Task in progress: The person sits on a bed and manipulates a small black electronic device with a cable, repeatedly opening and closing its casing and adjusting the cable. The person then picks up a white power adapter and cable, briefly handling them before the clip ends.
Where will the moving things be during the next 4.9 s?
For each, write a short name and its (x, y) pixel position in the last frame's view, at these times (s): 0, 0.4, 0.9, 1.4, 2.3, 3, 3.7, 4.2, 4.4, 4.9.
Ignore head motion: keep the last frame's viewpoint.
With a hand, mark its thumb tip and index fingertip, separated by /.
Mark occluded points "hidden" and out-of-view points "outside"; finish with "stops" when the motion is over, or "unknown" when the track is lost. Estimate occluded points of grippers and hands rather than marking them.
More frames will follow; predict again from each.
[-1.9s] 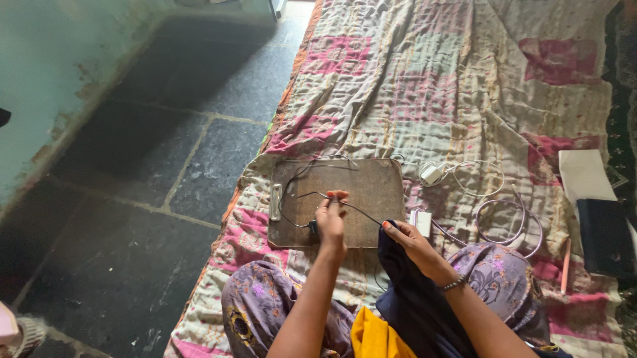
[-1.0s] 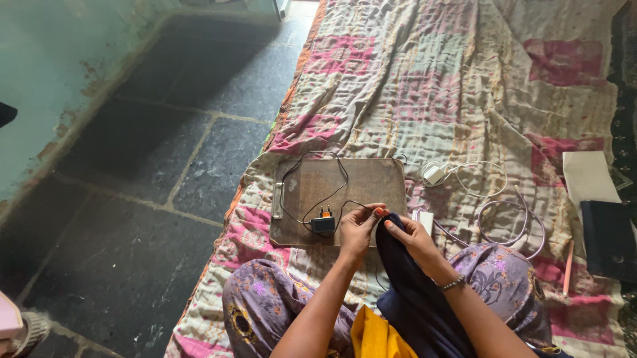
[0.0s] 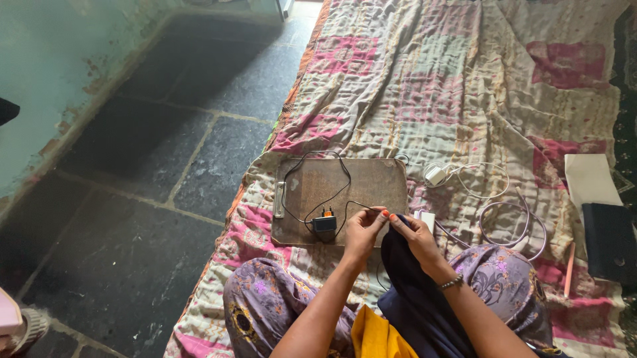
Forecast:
black charger with cable: (324, 225) (324, 225) (324, 225) (314, 221) (383, 218) (369, 211) (358, 212) (376, 223) (372, 217) (373, 215)
navy blue cloth: (415, 285) (416, 286) (421, 287) (434, 289) (416, 286) stops
left hand: (385, 212)/(385, 210) (387, 214)/(386, 213) (371, 207)/(378, 213) (355, 207)/(346, 205) (381, 206)/(381, 197) (375, 202)/(370, 199) (366, 203)/(362, 197) (388, 216)/(376, 204) (382, 211)/(372, 199) (383, 211)/(371, 198)
right hand: (395, 220)/(387, 224) (395, 219)/(386, 221) (428, 205)/(422, 213) (454, 195)/(444, 199) (396, 219)/(389, 214) (398, 213)/(391, 216) (398, 215)/(393, 213) (394, 220)/(387, 221) (403, 211)/(397, 223) (394, 219)/(387, 220)

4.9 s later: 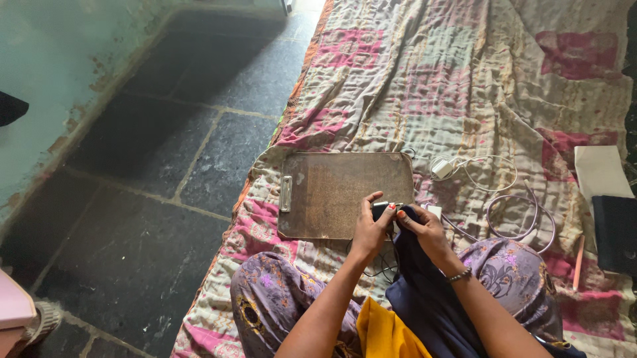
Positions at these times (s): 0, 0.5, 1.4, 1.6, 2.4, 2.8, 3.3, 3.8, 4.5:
black charger with cable: (381, 210) (386, 210) (383, 211) (383, 214) (344, 188) (359, 201) (363, 198) (351, 203) (335, 213)
left hand: (392, 206)/(379, 193) (389, 211)/(384, 198) (393, 210)/(389, 211) (398, 215)/(394, 220) (346, 184)/(332, 180) (365, 207)/(356, 202) (372, 220)/(360, 220) (366, 207)/(376, 208) (388, 209)/(393, 207)
right hand: (402, 214)/(395, 215) (395, 224)/(399, 203) (395, 239)/(397, 198) (394, 237)/(390, 202) (405, 214)/(400, 223) (395, 225)/(391, 231) (400, 222)/(394, 228) (394, 225)/(390, 235) (396, 223)/(388, 228)

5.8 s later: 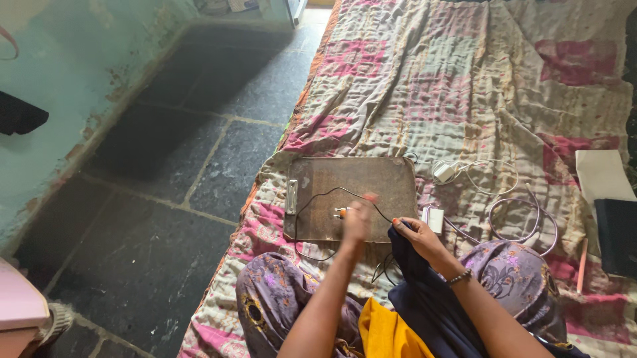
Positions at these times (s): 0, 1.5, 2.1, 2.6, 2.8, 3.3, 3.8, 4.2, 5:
left hand: (368, 198)/(373, 197) (396, 214)/(404, 217) (387, 206)/(394, 206) (391, 206)/(400, 205) (393, 207)/(403, 204) (392, 207)/(403, 208) (376, 201)/(384, 198) (395, 211)/(397, 207) (385, 214)/(379, 219)
right hand: (395, 222)/(393, 234) (401, 223)/(394, 227) (401, 224)/(395, 230) (415, 210)/(406, 209) (402, 223)/(399, 209) (396, 228)/(390, 227) (422, 209)/(415, 210) (401, 224)/(392, 226) (429, 206)/(426, 206)

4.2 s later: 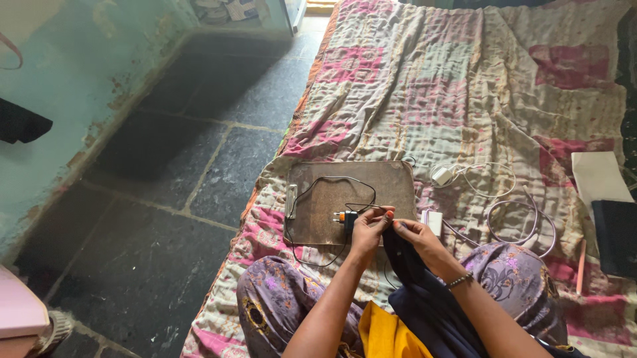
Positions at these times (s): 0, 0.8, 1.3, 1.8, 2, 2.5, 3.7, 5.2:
black charger with cable: (349, 220) (348, 217) (348, 218) (350, 209) (348, 217) (355, 228) (376, 208) (388, 215)
navy blue cloth: (424, 292) (428, 287) (425, 284) (429, 277) (436, 278) (435, 284) (418, 293) (420, 287)
left hand: (391, 214)/(393, 209) (382, 216)/(376, 222) (409, 227)/(405, 218) (371, 206)/(361, 200) (360, 220)/(337, 201) (359, 241)/(342, 219) (378, 209)/(372, 200) (393, 217)/(383, 213)
right hand: (398, 226)/(388, 228) (425, 208)/(423, 208) (413, 214)/(406, 213) (437, 197)/(423, 205) (462, 193)/(444, 201) (455, 202)/(439, 213) (392, 232)/(391, 227) (392, 234)/(397, 214)

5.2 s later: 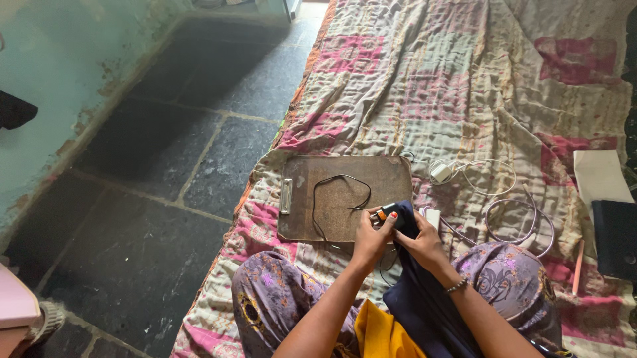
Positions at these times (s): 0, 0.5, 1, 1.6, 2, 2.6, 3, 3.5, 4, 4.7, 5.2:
left hand: (394, 215)/(383, 211) (378, 203)/(387, 208) (374, 202)/(387, 206) (391, 206)/(397, 208) (387, 207)/(391, 205) (393, 211)/(393, 208) (396, 211)/(391, 206) (398, 214)/(393, 209) (395, 211)/(392, 205) (399, 215)/(392, 207) (404, 225)/(395, 213)
right hand: (393, 232)/(398, 212) (396, 224)/(397, 219) (396, 226)/(397, 219) (408, 218)/(399, 216) (404, 221)/(399, 217) (410, 215)/(407, 208) (414, 211)/(414, 209) (412, 212)/(409, 212) (420, 208)/(416, 206) (414, 211)/(413, 211) (408, 214)/(406, 212)

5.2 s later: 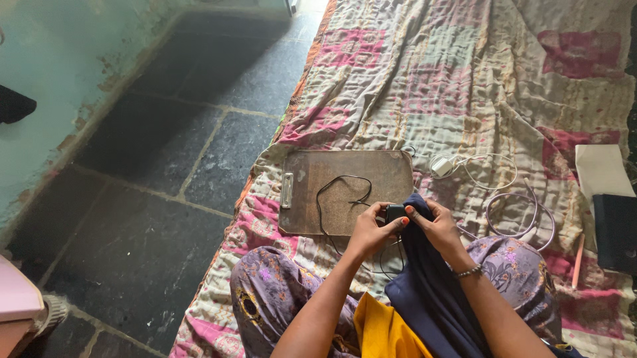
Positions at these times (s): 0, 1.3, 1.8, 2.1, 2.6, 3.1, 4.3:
black charger with cable: (395, 213) (357, 186) (273, 184) (365, 213) (386, 227) (323, 198) (381, 218)
left hand: (405, 220)/(397, 208) (364, 186)/(357, 180) (264, 178)/(262, 179) (369, 203)/(377, 186) (391, 214)/(407, 201) (308, 176)/(322, 178) (382, 197)/(393, 197)
right hand: (409, 209)/(407, 207) (398, 219)/(390, 222) (439, 201)/(428, 201) (425, 203)/(416, 204) (405, 221)/(400, 213) (413, 215)/(410, 222) (409, 214)/(406, 223)

